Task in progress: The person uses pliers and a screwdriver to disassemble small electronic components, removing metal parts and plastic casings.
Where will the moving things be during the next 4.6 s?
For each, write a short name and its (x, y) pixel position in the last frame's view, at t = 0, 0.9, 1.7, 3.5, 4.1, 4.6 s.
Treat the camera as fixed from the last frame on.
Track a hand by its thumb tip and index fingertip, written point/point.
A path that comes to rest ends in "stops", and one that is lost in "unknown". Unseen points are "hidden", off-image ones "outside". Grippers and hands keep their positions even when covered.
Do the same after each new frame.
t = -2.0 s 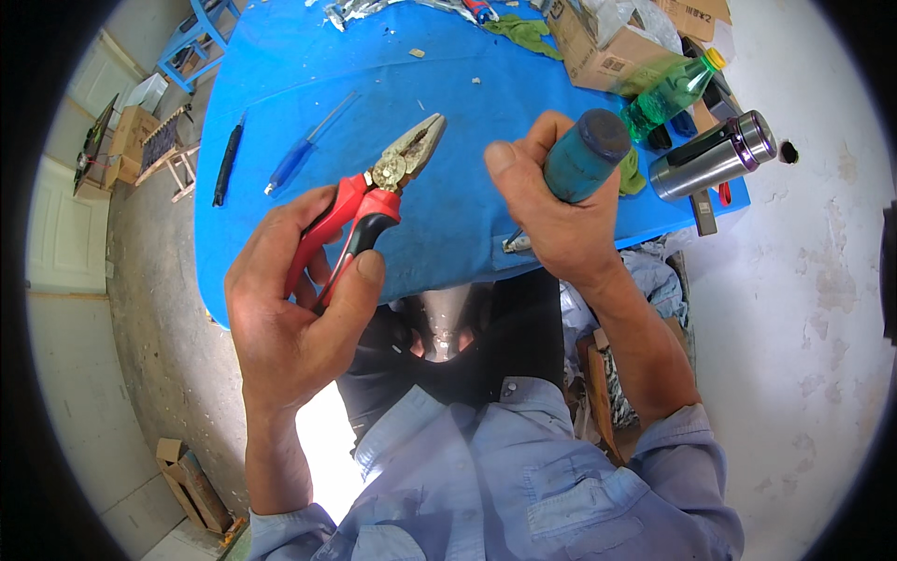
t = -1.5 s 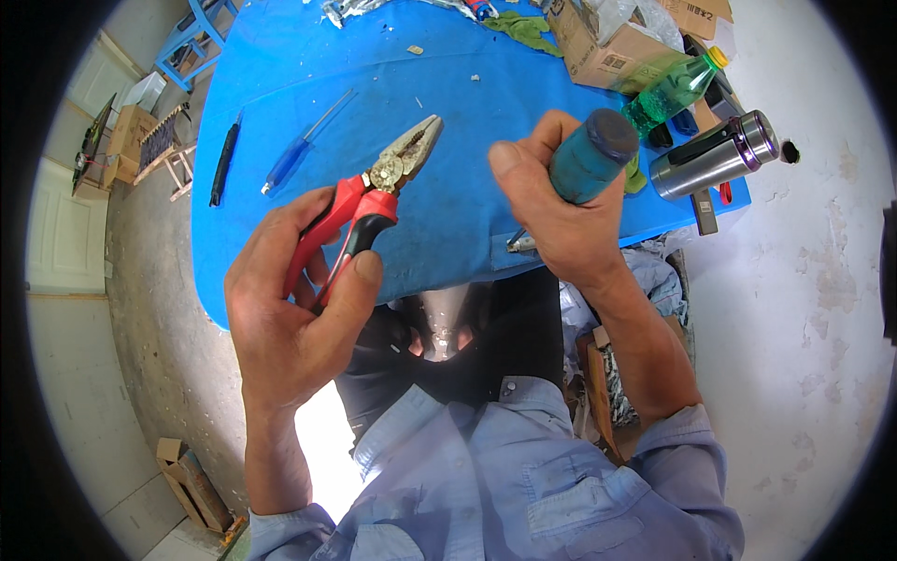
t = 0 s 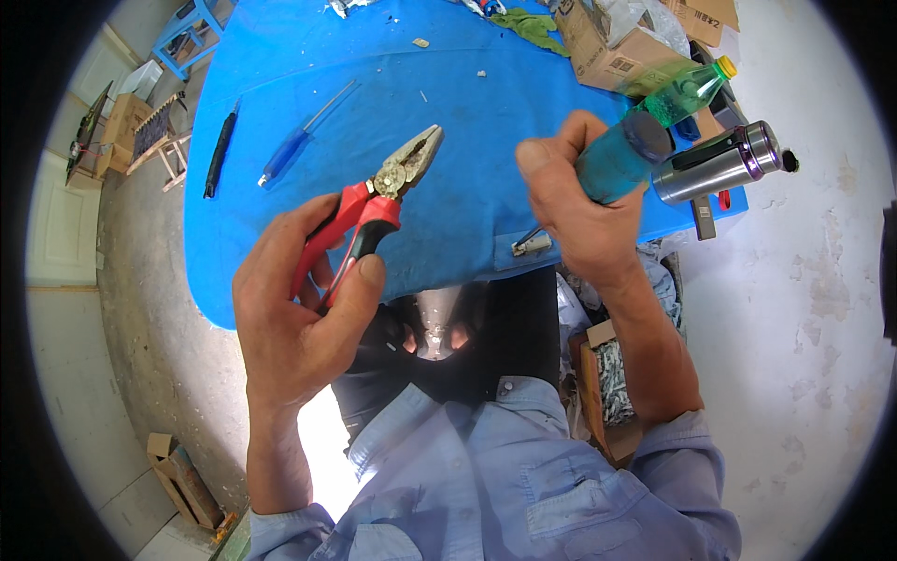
red-handled pliers: (371, 206) (379, 176) hidden (323, 224) stops
large teal-handled screwdriver: (607, 171) (593, 169) (561, 173) (637, 237) (400, 180) (323, 246)
left hand: (372, 260)/(333, 204) (384, 246)/(338, 177) unknown
right hand: (519, 155)/(547, 173) (500, 159)/(550, 179) (463, 176)/(498, 179) (603, 244)/(613, 226) (393, 197)/(367, 165) (320, 258)/(293, 227)

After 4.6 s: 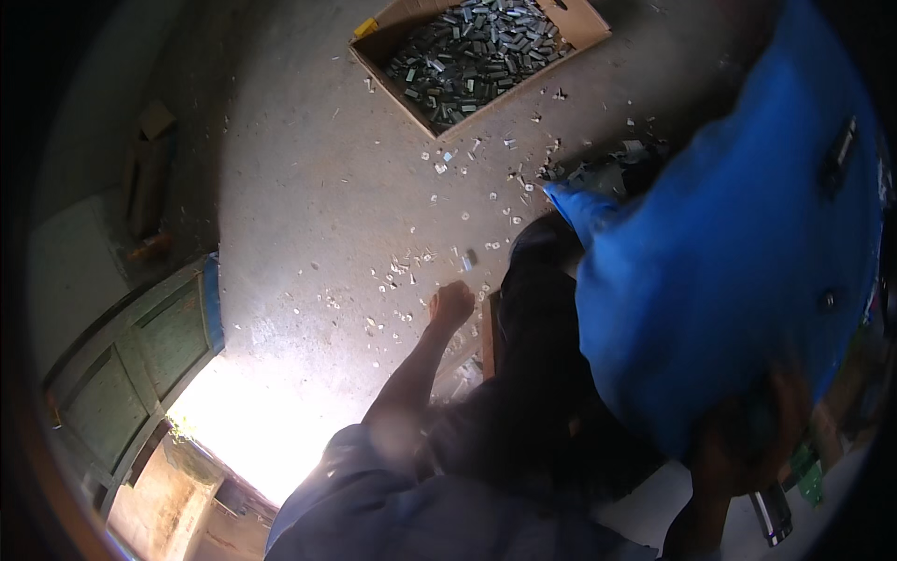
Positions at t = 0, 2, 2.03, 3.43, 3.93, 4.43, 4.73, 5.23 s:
large teal-handled screwdriver: (754, 418) (728, 339) (729, 333) (784, 345) stops
small silver cylindrical component: (467, 259) (449, 402) (445, 432) outside outside outside outside outside
left hand: (470, 294)/(467, 294) (470, 372)/(422, 361) (469, 394)/(419, 383) outside outside outside outside outside/(602, 553)
right hand: (732, 395)/(773, 367) (718, 347)/(762, 326) (718, 345)/(764, 325) outside outside outside/(613, 560) outside/(626, 555) outside

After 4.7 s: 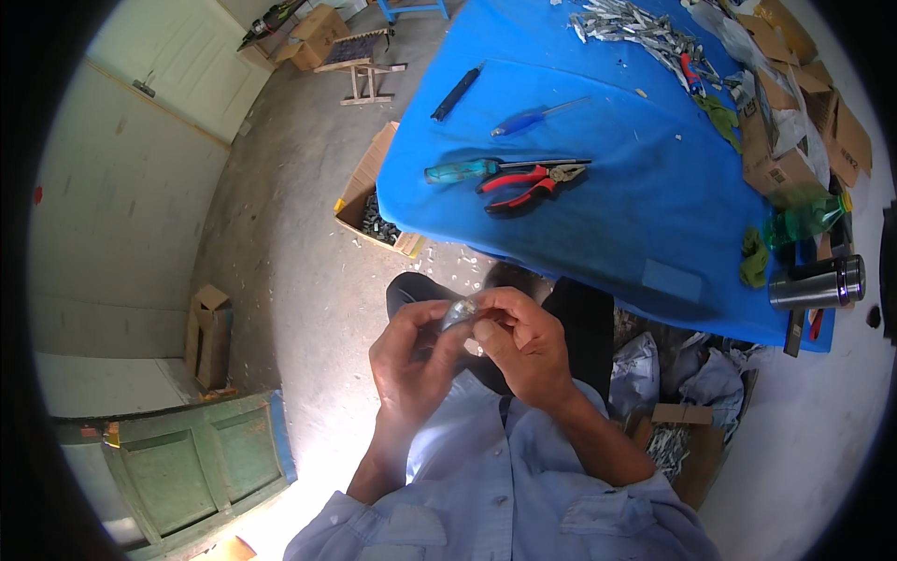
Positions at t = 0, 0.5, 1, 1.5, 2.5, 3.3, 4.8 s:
small silver cylindrical component: (458, 313) (473, 321) (475, 318) (482, 320) (489, 324) (497, 332) (510, 341)
left hand: (464, 327)/(447, 307) (473, 338)/(467, 320) (475, 336)/(471, 317) (473, 333)/(477, 322) (478, 325)/(483, 312) (477, 343)/(478, 329) (483, 343)/(487, 331)
right hand: (481, 325)/(473, 303) (489, 333)/(486, 314) (493, 331)/(489, 311) (487, 343)/(486, 308) (496, 340)/(494, 310) (497, 348)/(494, 318) (507, 352)/(510, 324)

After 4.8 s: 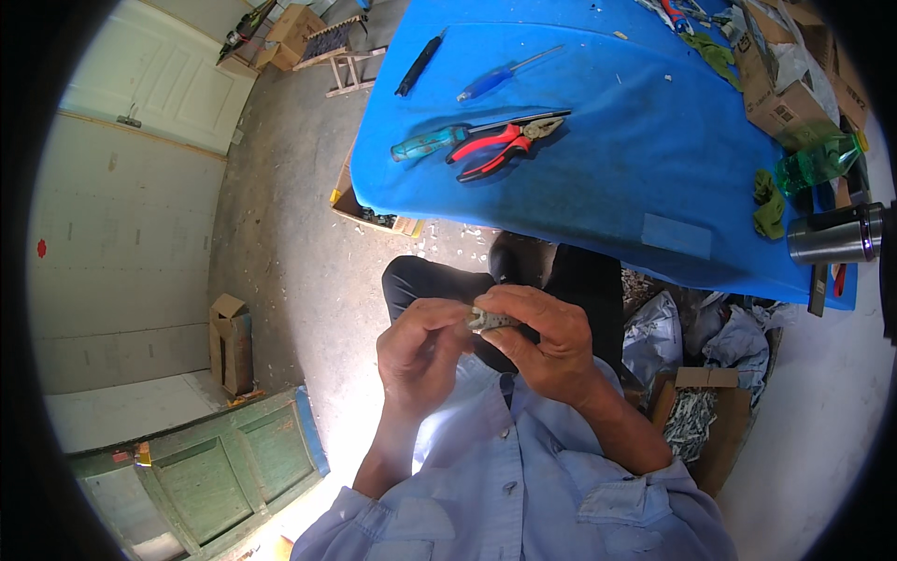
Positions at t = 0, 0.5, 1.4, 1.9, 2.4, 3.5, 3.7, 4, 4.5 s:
small silver cylindrical component: (489, 321) (485, 321) (486, 346) (461, 354) (423, 359) (417, 358) (416, 357) (413, 354) (568, 209)
left hand: (461, 326)/(464, 313) (461, 326)/(466, 314) (463, 356)/(465, 346) (462, 378)/(447, 356) (425, 371)/(406, 356) (420, 374)/(407, 353) (419, 372)/(407, 352) (416, 366)/(405, 347) (422, 326)/(427, 316)
right hand: (488, 334)/(485, 304) (487, 328)/(485, 302) (488, 354)/(479, 322) (474, 355)/(455, 333) (440, 360)/(418, 338) (431, 355)/(405, 342) (429, 355)/(406, 342) (427, 358)/(404, 342) (567, 223)/(570, 201)

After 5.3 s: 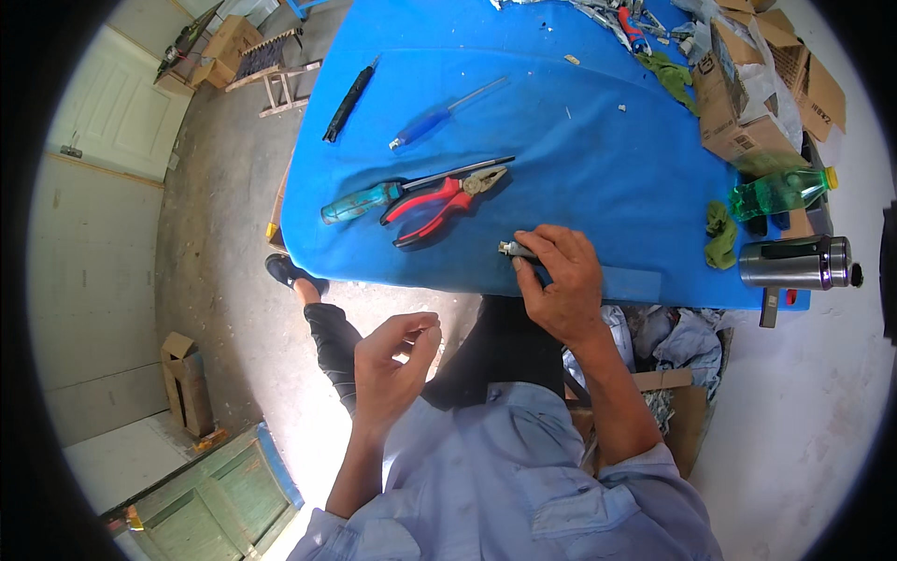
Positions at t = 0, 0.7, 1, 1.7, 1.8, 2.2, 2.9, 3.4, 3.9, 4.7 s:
red-handled pliers: (447, 198) (447, 198) (447, 198) (451, 195) (450, 199) (409, 307) (425, 366) (427, 357) (425, 364) (420, 376)
small silver cylindrical component: (516, 250) (520, 248) (525, 247) (572, 259) (567, 264) (541, 284) (485, 307) (477, 311) (473, 317) (460, 331)
left hand: (433, 331)/(432, 319) (426, 340)/(424, 328) (379, 289)/(371, 272) (440, 225)/(432, 208) (438, 226)/(430, 210) (383, 337)/(405, 294) (428, 402)/(411, 391) (431, 394)/(415, 387) (430, 399)/(419, 377) (431, 403)/(418, 390)
right hand: (524, 262)/(524, 237) (521, 258)/(523, 240) (527, 257)/(530, 240) (595, 259)/(561, 241) (593, 262)/(555, 245) (564, 280)/(524, 264) (497, 311)/(473, 299) (486, 311)/(466, 303) (482, 315)/(461, 317) (469, 325)/(455, 329)

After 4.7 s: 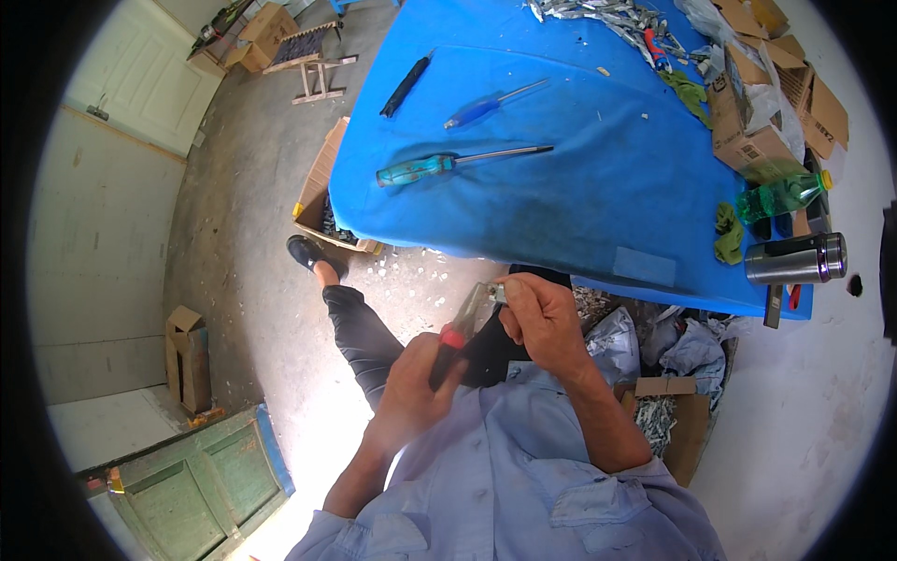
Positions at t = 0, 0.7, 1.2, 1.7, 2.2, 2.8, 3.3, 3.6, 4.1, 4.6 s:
red-handled pliers: (455, 335) (460, 342) (468, 348) (463, 353) (468, 360) (466, 365) (462, 360) (458, 360) (379, 331) (442, 335)
small silver cylindrical component: (499, 293) (514, 273) (499, 290) (499, 297) (500, 300) (497, 304) (497, 301) (495, 301) (536, 278) (504, 294)
left hand: (461, 367)/(450, 353) (469, 377)/(466, 349) (474, 389)/(479, 361) (465, 386)/(476, 363) (460, 392)/(482, 376) (459, 388)/(480, 380) (466, 389)/(475, 390) (463, 387)/(463, 384) (397, 356)/(388, 346) (449, 367)/(439, 344)
right hand: (509, 286)/(493, 292) (521, 276)/(508, 265) (506, 298)/(495, 280) (508, 303)/(492, 287) (508, 305)/(489, 294) (503, 308)/(484, 297) (505, 305)/(486, 293) (498, 309)/(488, 297) (552, 266)/(540, 289) (521, 282)/(503, 297)

